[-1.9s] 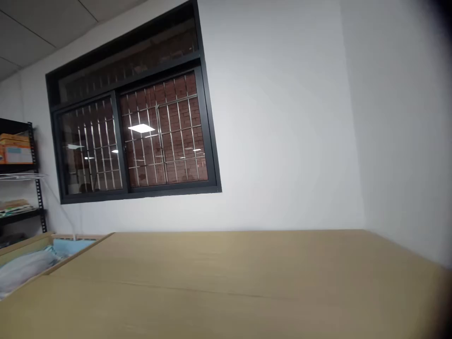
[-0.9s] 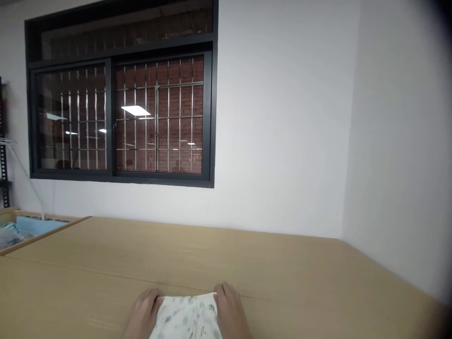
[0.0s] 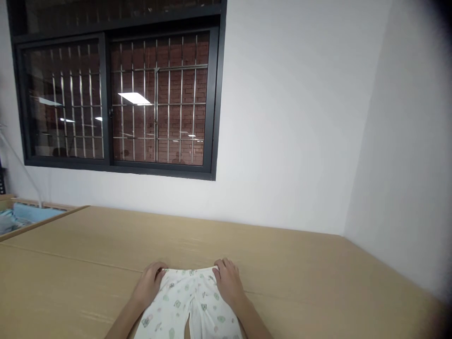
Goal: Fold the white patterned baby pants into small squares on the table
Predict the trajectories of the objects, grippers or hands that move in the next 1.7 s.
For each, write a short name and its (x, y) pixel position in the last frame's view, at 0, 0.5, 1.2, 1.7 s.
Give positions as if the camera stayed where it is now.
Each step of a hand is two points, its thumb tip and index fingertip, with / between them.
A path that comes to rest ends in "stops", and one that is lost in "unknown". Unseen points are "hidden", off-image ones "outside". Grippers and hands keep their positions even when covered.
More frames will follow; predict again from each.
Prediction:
white patterned baby pants: (189, 305) (189, 309) (185, 325) (183, 338)

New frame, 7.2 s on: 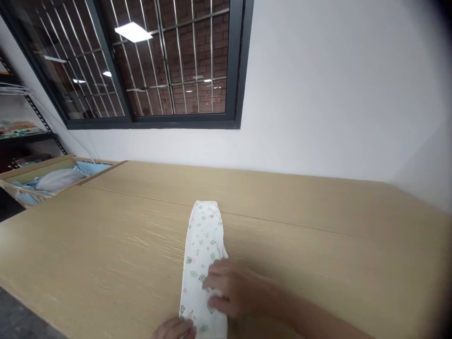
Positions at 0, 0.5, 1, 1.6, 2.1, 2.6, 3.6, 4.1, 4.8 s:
white patterned baby pants: (203, 268) (206, 276) (210, 285) (208, 250) (207, 251) (208, 241) (209, 252) (209, 250) (208, 233)

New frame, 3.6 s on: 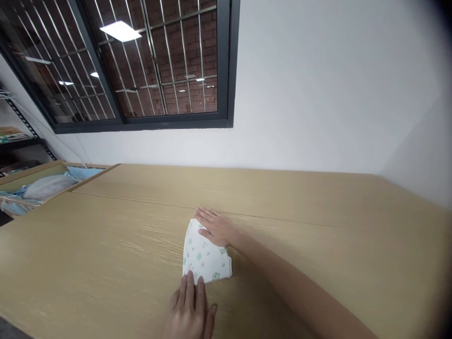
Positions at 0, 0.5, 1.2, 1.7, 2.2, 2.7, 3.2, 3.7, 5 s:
white patterned baby pants: (206, 254) (205, 253) (204, 234) (206, 230) (208, 228) (203, 231) (202, 229) (204, 228) (209, 229)
left hand: (205, 301)/(202, 280) (186, 282)/(198, 277) (193, 234)/(193, 230) (190, 225)/(194, 220) (199, 225)/(193, 212) (211, 239)/(201, 219) (208, 238)/(191, 220) (209, 240)/(193, 219) (204, 229)/(196, 222)

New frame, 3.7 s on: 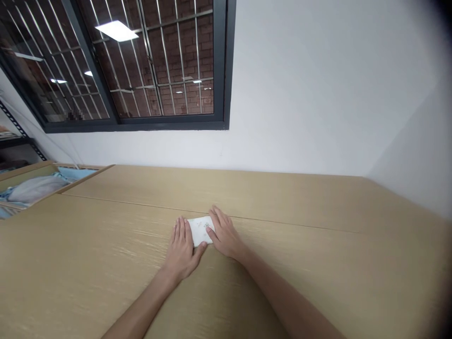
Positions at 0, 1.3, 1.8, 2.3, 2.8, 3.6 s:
white patterned baby pants: (199, 231) (204, 232) (209, 239) (210, 232) (206, 240) (210, 239)
left hand: (203, 243)/(188, 221) (198, 231)/(191, 225) (200, 244)/(196, 240) (226, 282)/(223, 261) (225, 280)/(222, 250) (199, 240)/(195, 244)
right hand: (209, 228)/(208, 212) (216, 217)/(215, 208) (218, 214)/(218, 208) (196, 247)/(187, 248) (208, 235)/(199, 224) (222, 216)/(218, 210)

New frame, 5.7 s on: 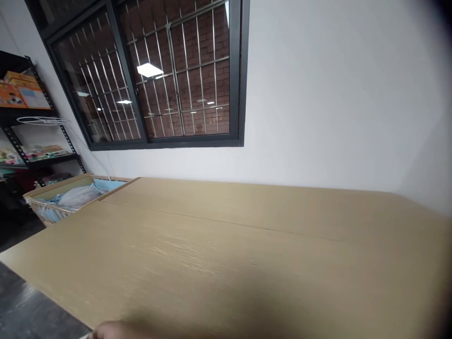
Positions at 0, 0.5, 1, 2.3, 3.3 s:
white patterned baby pants: hidden hidden (224, 281) (225, 271) (224, 272)

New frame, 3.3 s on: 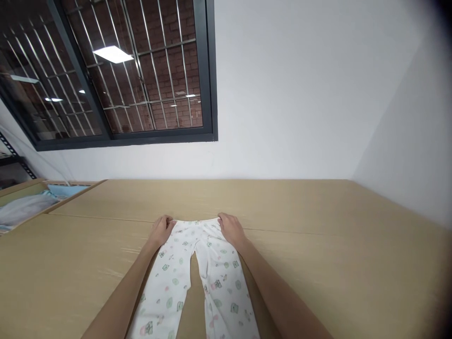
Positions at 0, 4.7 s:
white patterned baby pants: (194, 278) (168, 288)
right hand: (221, 219)/(218, 220) (167, 250)/(164, 235)

